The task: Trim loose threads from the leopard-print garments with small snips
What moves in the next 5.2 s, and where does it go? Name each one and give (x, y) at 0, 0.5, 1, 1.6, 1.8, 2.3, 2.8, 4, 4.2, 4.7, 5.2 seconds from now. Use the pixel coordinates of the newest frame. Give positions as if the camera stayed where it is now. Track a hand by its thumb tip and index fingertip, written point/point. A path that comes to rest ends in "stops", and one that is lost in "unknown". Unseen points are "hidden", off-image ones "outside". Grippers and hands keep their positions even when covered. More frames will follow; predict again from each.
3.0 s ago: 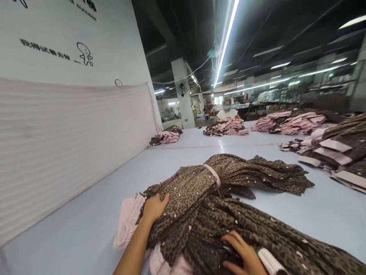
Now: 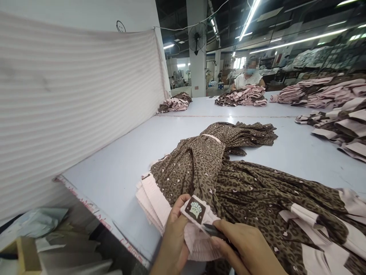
small black thread snips: (213, 231) (214, 232) (217, 228) (216, 231) (214, 231) (232, 210) hidden (242, 237) (254, 253) (231, 250) (223, 261)
leopard-print pants with pink waistband: (203, 180) (203, 178) (205, 178) (206, 179) (206, 178) (202, 182) (205, 177) (207, 172) stops
left hand: (198, 207)/(190, 197) (197, 206)/(189, 197) (202, 207)/(196, 208) (204, 211)/(200, 211) (205, 212)/(200, 211) (191, 211)/(198, 212) (194, 239)/(206, 226) (215, 240)/(208, 240) (206, 232)/(206, 234) (216, 246)/(212, 238) (221, 255)/(214, 250)
right hand: (214, 237)/(215, 241) (212, 234)/(214, 238) (214, 233)/(217, 242) (213, 235)/(222, 248) (212, 230)/(219, 242) (220, 209)/(221, 215) (216, 195)/(223, 201) (226, 236)/(232, 253) (236, 260)/(237, 264) (222, 252)/(217, 256) (217, 274)/outside

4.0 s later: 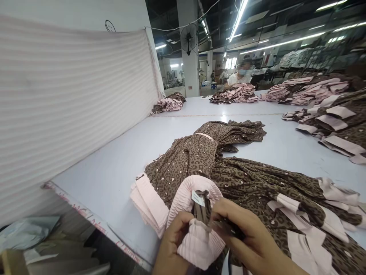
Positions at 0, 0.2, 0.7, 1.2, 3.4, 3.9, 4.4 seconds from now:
small black thread snips: (230, 227) (240, 240) (221, 240) (214, 251) (209, 257) (207, 249) (205, 243)
left hand: (206, 232)/(201, 233) (198, 226)/(199, 228) (207, 237)/(204, 231) (211, 245)/(205, 242) (202, 242)/(197, 243) (185, 230)/(184, 217) (191, 235)/(192, 219)
right hand: (215, 227)/(221, 242) (223, 247)/(226, 251) (212, 242)/(208, 247) (208, 263)/(211, 265) (200, 261)/(201, 251) unknown

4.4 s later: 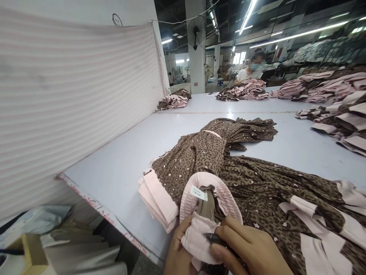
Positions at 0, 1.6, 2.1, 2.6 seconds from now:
small black thread snips: (216, 240) hidden (217, 273) (224, 264)
left hand: (201, 231)/(200, 215) (206, 236)/(201, 218) (211, 244)/(207, 252) (206, 242)/(203, 226)

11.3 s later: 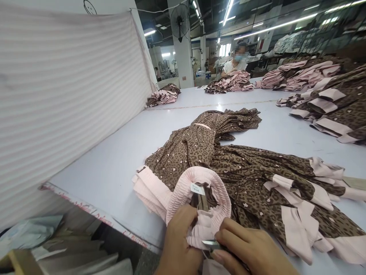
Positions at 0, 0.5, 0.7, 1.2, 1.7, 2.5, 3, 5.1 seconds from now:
small black thread snips: (214, 244) (232, 209) (225, 188) (220, 209) (217, 203) (212, 221) (208, 214) hidden
leopard-print pants with pink waistband: (200, 159) (201, 160) (201, 160) (201, 159) (198, 159) (197, 160) (196, 161) (243, 162)
left hand: (202, 235)/(202, 235) (196, 218)/(202, 211) (198, 202)/(208, 206) (202, 203)/(205, 220) (199, 194)/(199, 214) (197, 194)/(195, 214) (196, 194)/(193, 214) unknown
right hand: (217, 252)/(219, 255) (217, 205)/(217, 209) (213, 190)/(215, 193) (215, 205)/(212, 210) (215, 206)/(220, 206) (213, 222)/(221, 220) (208, 215)/(218, 215) (274, 158)/(275, 155)

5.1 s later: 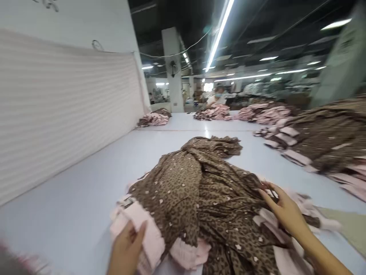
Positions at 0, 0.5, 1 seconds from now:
leopard-print pants with pink waistband: (232, 195) (229, 187) (229, 187)
leopard-print pants with pink waistband: hidden (169, 193) (185, 197)
right hand: (259, 191)/(259, 187) (195, 234)/(186, 221) (208, 274)/(201, 268)

